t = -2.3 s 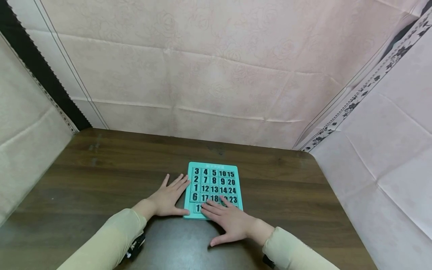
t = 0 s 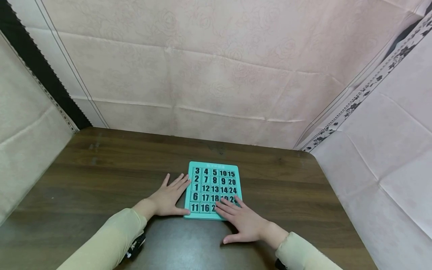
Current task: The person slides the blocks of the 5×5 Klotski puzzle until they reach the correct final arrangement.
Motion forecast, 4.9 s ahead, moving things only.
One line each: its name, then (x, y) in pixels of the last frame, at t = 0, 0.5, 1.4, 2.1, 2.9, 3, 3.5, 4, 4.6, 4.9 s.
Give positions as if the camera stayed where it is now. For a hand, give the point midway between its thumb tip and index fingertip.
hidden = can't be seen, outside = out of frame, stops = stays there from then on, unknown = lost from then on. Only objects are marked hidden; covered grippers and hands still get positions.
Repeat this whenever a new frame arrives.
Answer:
teal tile number 22: hidden (234, 210) (226, 210) stops
teal tile number 23: (233, 199) (233, 199) (233, 199) (234, 199) (234, 207) stops
right hand: (217, 223) (229, 222) (227, 224) (232, 211) (234, 220) (234, 221) (234, 215) (232, 203) (232, 210) unknown

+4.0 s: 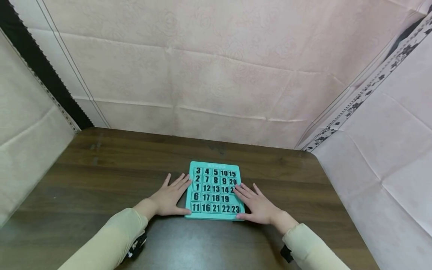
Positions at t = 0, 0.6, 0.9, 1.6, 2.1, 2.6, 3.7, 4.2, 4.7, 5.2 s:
teal tile number 24: (233, 191) (234, 197) stops
teal tile number 20: (233, 181) (233, 181) (233, 181) (233, 181) (233, 184) hidden (233, 190) stops

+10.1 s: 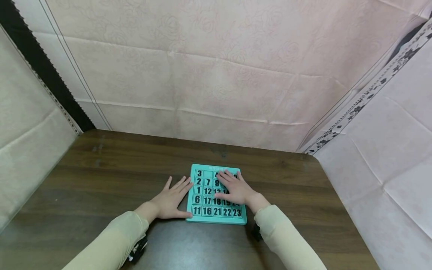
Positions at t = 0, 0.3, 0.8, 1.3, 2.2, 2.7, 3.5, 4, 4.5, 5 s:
teal tile number 3: (199, 173) (199, 173) (200, 174) (203, 174) (208, 174) stops

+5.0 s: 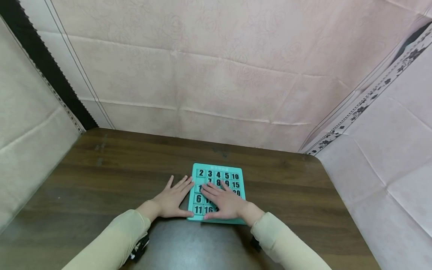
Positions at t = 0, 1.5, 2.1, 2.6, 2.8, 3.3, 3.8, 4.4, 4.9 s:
teal tile number 11: (198, 210) (198, 210) (198, 210) (198, 210) (198, 210) (198, 210) hidden hidden (199, 199)
teal tile number 6: (198, 199) (199, 198) hidden hidden hidden (200, 189) stops
right hand: (200, 203) (198, 212) unknown

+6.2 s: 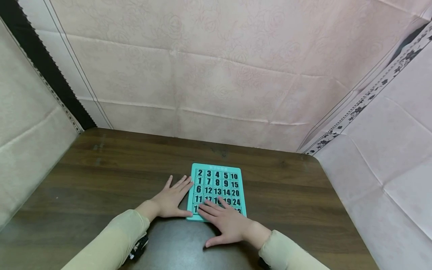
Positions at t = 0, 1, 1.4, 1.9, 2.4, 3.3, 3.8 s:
teal tile number 21: hidden (217, 210) (216, 210) (208, 210) stops

